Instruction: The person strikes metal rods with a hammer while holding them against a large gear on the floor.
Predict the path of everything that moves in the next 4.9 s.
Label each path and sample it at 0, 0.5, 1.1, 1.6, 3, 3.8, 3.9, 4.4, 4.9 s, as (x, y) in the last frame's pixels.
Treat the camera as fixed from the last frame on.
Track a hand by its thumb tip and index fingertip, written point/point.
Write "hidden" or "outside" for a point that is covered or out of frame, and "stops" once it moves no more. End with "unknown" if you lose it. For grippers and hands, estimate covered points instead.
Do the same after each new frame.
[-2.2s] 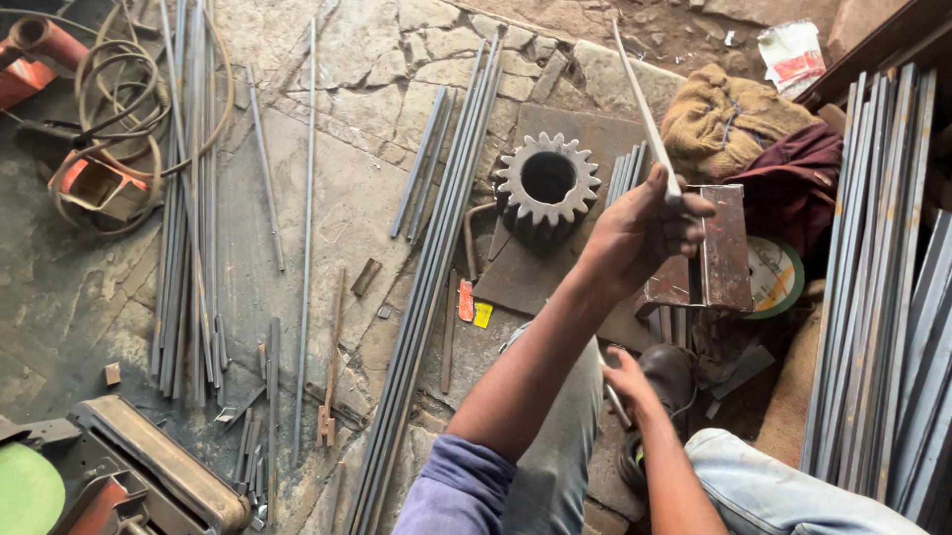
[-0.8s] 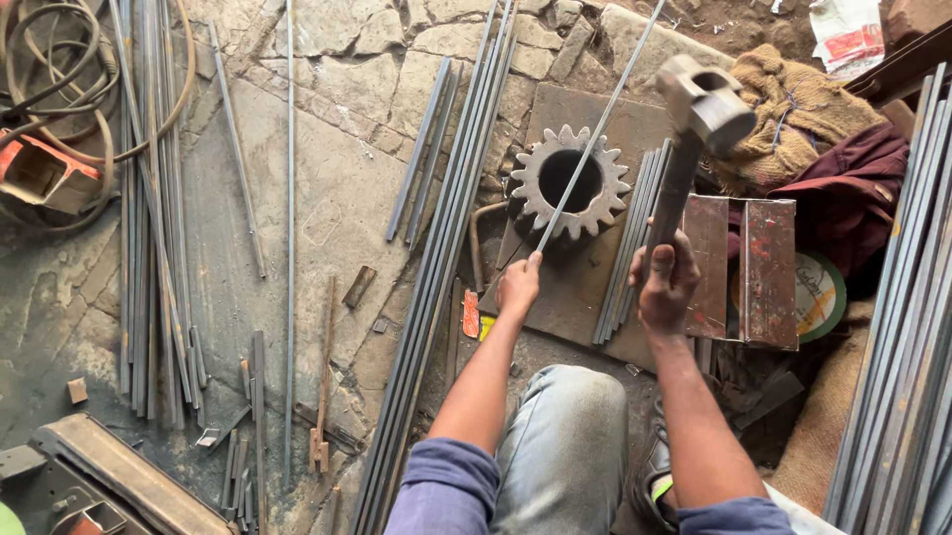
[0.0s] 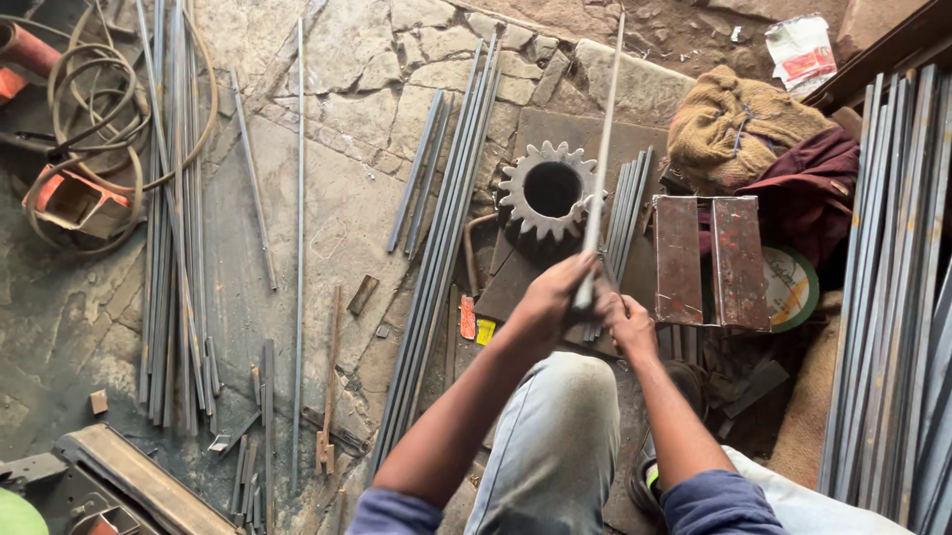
long square metal rod: (602, 163) (670, 129) (584, 164) (574, 207) (468, 332) (528, 245) (543, 222) (630, 176) (670, 158)
hammer: (601, 256) (591, 230) (602, 256) (628, 240) (635, 159) (585, 244) (585, 243) (581, 222) (575, 234)
left hand: (585, 255)/(594, 275) (674, 178)/(708, 191) (508, 318)/(505, 326) (532, 269)/(525, 262) (413, 408)/(410, 401) (495, 318)/(496, 310) (514, 310)/(512, 298) (623, 239)/(637, 250) (672, 199)/(697, 217)
right hand: (614, 297)/(609, 306) (612, 315)/(623, 324) (612, 298)/(609, 305) (636, 287)/(624, 297) (632, 238)/(623, 238) (598, 286)/(596, 294) (597, 282)/(595, 298) (598, 303)/(594, 310) (599, 325)/(597, 327)

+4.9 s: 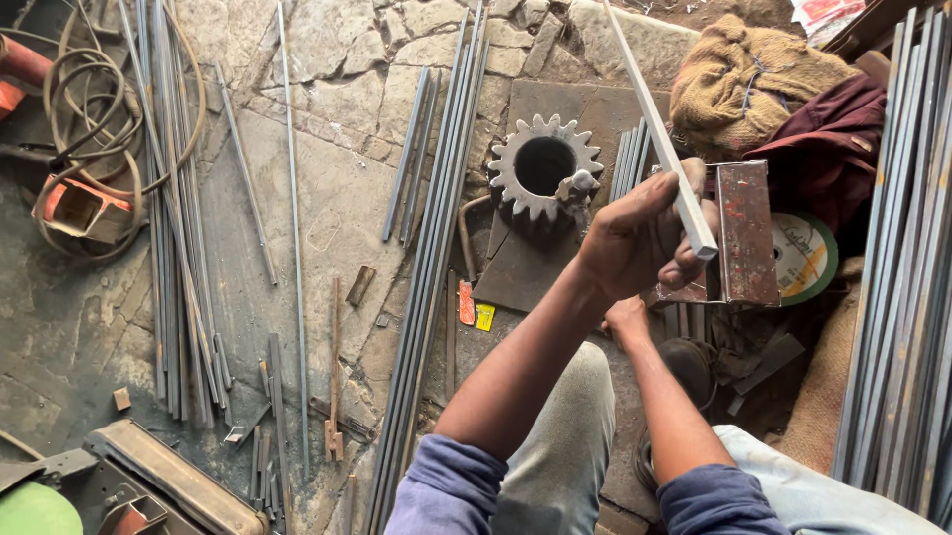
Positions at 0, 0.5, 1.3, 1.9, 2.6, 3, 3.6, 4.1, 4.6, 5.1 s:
long square metal rod: (657, 131) (610, 136) (571, 149) (526, 235) (503, 286) (508, 278) (458, 285) (58, 226) (548, 137) (630, 120)
hammer: (580, 213) (584, 197) (592, 231) (634, 177) (610, 153) (629, 93) (596, 205) (592, 220) (590, 220) (578, 202)
left hand: (663, 175)/(690, 193) (598, 193)/(636, 204) (519, 270)/(525, 277) (477, 325)/(476, 333) (442, 411)/(446, 418) (439, 415)/(441, 423) (419, 376)/(423, 379) outside (528, 204)/(541, 168) (647, 191)/(695, 192)
right hand: (609, 305)/(607, 308) (609, 292)/(603, 294) (608, 271)/(602, 284) (640, 244)/(631, 252) (623, 218)/(619, 217) (631, 174)/(622, 180) (609, 244)/(615, 252) (608, 259)/(613, 267) (605, 262)/(609, 275) (595, 276)/(620, 257)

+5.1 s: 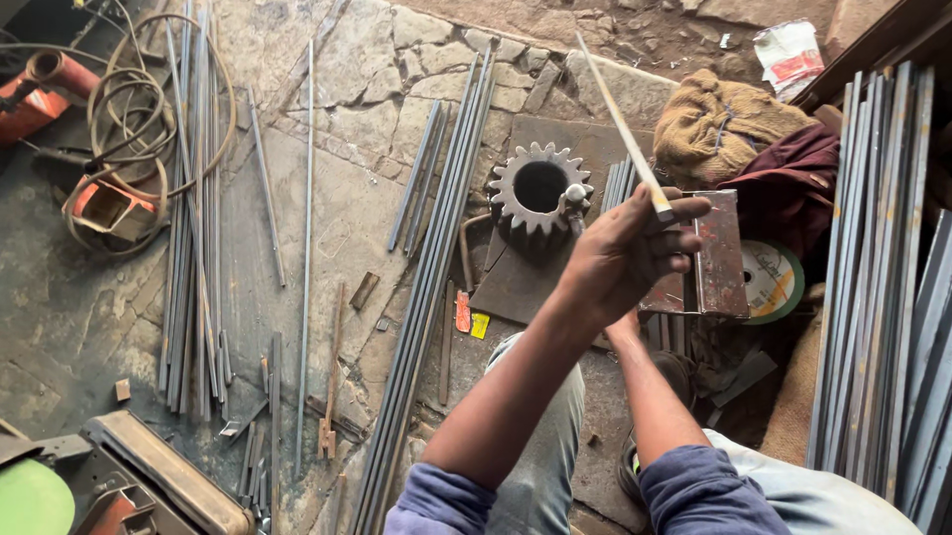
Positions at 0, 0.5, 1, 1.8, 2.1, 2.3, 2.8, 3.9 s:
long square metal rod: (625, 131) (630, 130) (554, 175) (551, 165) (535, 189) (565, 167) (609, 129) (478, 348)
hammer: (579, 223) (583, 228) (591, 237) (575, 245) (577, 251) (571, 231) (573, 231) (590, 199)
left hand: (636, 190)/(677, 193) (643, 176)/(677, 208) (520, 307)/(526, 322) (507, 309)/(510, 322) (516, 285)/(527, 300) (570, 218)/(594, 241) (614, 153)/(650, 174) outside
right hand: (591, 292)/(615, 277) (595, 293)/(609, 290) (602, 278)/(596, 289) (590, 284)/(595, 282) (585, 295)/(588, 299) (589, 305)/(594, 308) (588, 310)/(593, 312) (597, 246)/(600, 245)

